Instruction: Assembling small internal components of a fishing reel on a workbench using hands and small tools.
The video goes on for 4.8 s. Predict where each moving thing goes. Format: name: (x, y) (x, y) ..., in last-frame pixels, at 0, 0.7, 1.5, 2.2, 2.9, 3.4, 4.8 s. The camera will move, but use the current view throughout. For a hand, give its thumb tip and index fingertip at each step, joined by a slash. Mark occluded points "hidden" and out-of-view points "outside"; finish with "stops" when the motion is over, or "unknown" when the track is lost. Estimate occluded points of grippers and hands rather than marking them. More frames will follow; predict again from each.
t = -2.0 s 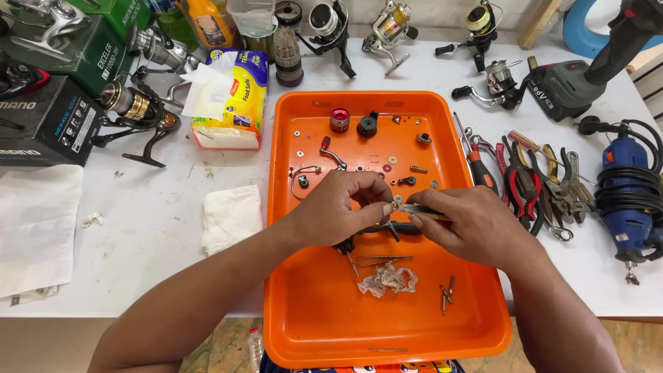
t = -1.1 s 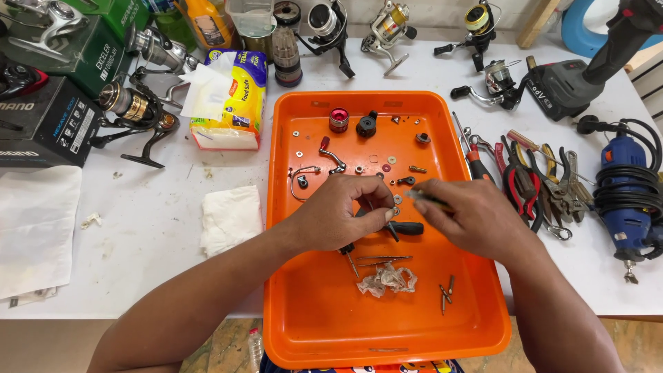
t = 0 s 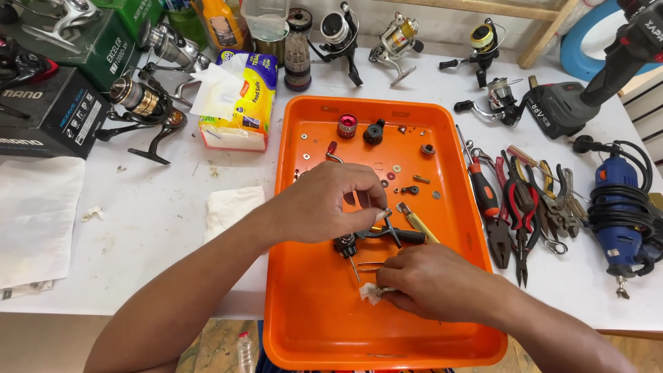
small metal ball bearing: (387, 211) hidden hidden hidden hidden hidden (377, 167)
crumpled dirty tissue: (373, 292) (395, 190) (401, 198) (414, 204) (399, 206) (398, 209) (421, 192)
left hand: (379, 214)/(378, 214) (385, 191)/(382, 189) (383, 196)/(384, 193) (396, 211)/(396, 195) (388, 205)/(385, 201) (386, 208)/(384, 197) (377, 173)/(376, 160)
right hand: (385, 294)/(389, 288) (407, 201)/(394, 177) (408, 195)/(398, 203) (404, 198)/(403, 203) (400, 197)/(386, 202) (398, 200)/(384, 205) (418, 175)/(426, 201)

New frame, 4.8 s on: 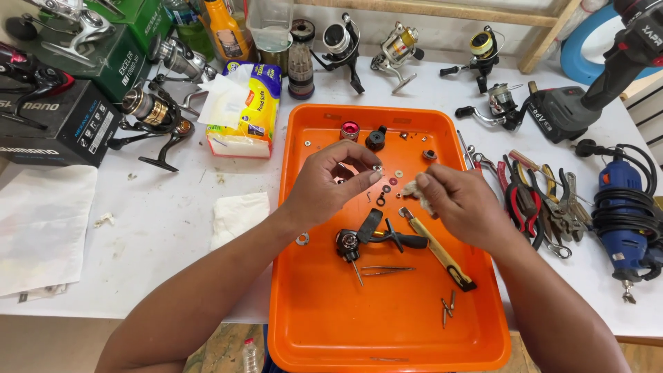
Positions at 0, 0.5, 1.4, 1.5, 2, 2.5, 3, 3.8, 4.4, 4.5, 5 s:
small metal ball bearing: (378, 170) (361, 153) (293, 128) (280, 137) (261, 98) (305, 113) (372, 183) (379, 197) (379, 189) stops
crumpled dirty tissue: (420, 193) (424, 206) stops
orange oil bottle with black nozzle: (227, 32) (227, 32) (220, 19) (220, 22) outside outside (432, 170) (432, 182) stops
left hand: (378, 176)/(377, 164) (365, 160)/(361, 147) (288, 132)/(286, 124) (278, 125)/(277, 119) (265, 107)/(259, 94) (306, 124)/(297, 112) (370, 195)/(366, 178) (375, 212)/(370, 195) (377, 203)/(371, 189) stops
right hand: (419, 177)/(427, 203) (423, 183)/(422, 179) (206, 29)/(221, 14) (214, 27)/(225, 17) outside outside (417, 188)/(421, 154) (425, 183)/(419, 164) (433, 175)/(426, 164) stops

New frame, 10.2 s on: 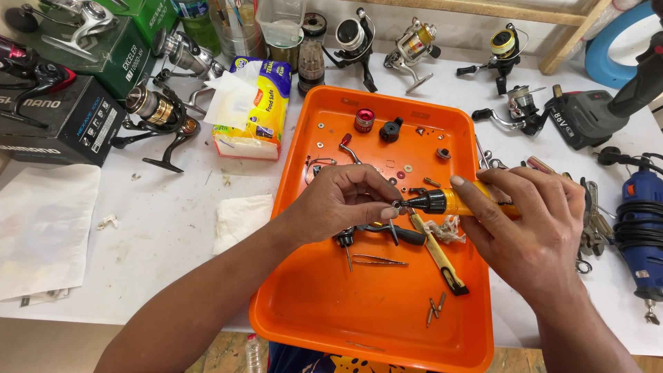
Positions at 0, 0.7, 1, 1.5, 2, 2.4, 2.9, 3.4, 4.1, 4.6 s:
small metal ball bearing: (397, 204) (397, 204) (394, 201) (389, 195) (384, 191) (381, 180) (380, 177) (384, 172) (386, 179) (380, 178)
orange oil bottle with black nozzle: (462, 200) (463, 201) (475, 200) (520, 128) (465, 58) (451, 73) stops
left hand: (392, 216)/(395, 200) (393, 215)/(394, 201) (390, 212)/(392, 198) (386, 206)/(383, 189) (382, 202)/(378, 186) (380, 188)/(378, 175) (381, 187)/(376, 173) (382, 181)/(375, 171) (387, 190)/(379, 177) (381, 186)/(373, 178)
right hand: (468, 190)/(457, 181) (466, 191)/(458, 183) (466, 196)/(467, 177) (512, 130)/(513, 109) (461, 54)/(468, 40) (447, 69)/(461, 52) (446, 82)/(471, 61) (512, 156)/(522, 164) (544, 164)/(540, 164) (537, 152)/(540, 158)

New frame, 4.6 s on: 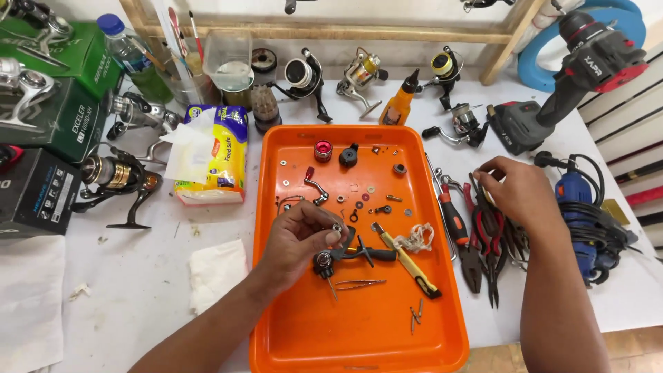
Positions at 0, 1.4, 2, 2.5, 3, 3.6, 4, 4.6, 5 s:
small metal ball bearing: (336, 228) (330, 226) (325, 223) (328, 229) (218, 185) (262, 201) (343, 222) (347, 228) (345, 235)
long yellow-handled paintbrush: hidden hidden hidden hidden (154, 75) (403, 18) (529, 190) (502, 194) (459, 222)
left hand: (337, 237)/(329, 228) (331, 234)/(324, 223) (324, 230)/(316, 221) (328, 236)/(322, 224) (219, 194)/(211, 186) (265, 214)/(251, 202) (342, 233)/(335, 220) (347, 239)/(338, 227) (347, 244)/(340, 234)
right hand: (477, 174)/(481, 177) (386, 267)/(386, 251) (468, 185)/(470, 183) (340, 136)/(344, 130) (166, 85)/(154, 65) (412, 4)/(405, 13) (579, 184)/(551, 178) (522, 192)/(508, 180) (423, 221)/(421, 222)

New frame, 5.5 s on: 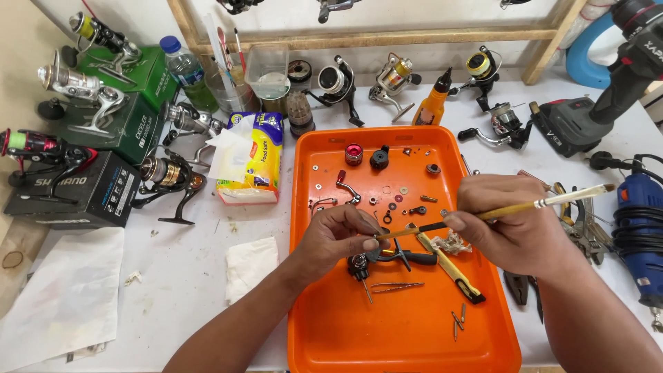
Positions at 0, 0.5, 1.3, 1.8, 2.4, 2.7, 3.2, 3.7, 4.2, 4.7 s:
small metal ball bearing: (377, 236) (379, 239) (379, 243) (381, 247) stops
long yellow-handled paintbrush: (495, 213) (484, 195) (478, 196) (477, 200) (475, 196) (474, 194) (477, 200) (469, 193) (483, 209) (497, 249)
left hand: (374, 245)/(366, 235) (376, 246)/(371, 237) (375, 247)/(371, 240) (376, 251)/(373, 243) (375, 253)/(375, 247) (376, 252)/(374, 246) (375, 251)/(375, 246) (376, 254)/(374, 247) (373, 255)/(373, 246) (376, 258)/(384, 234)
right hand: (446, 214)/(476, 231) (428, 203)/(471, 217) (440, 207)/(472, 226) (436, 216)/(443, 220) (430, 213)/(441, 226) (426, 210)/(441, 226) (423, 223)/(446, 229) (427, 208)/(454, 231) (427, 226)/(447, 231) (436, 248)/(452, 247)

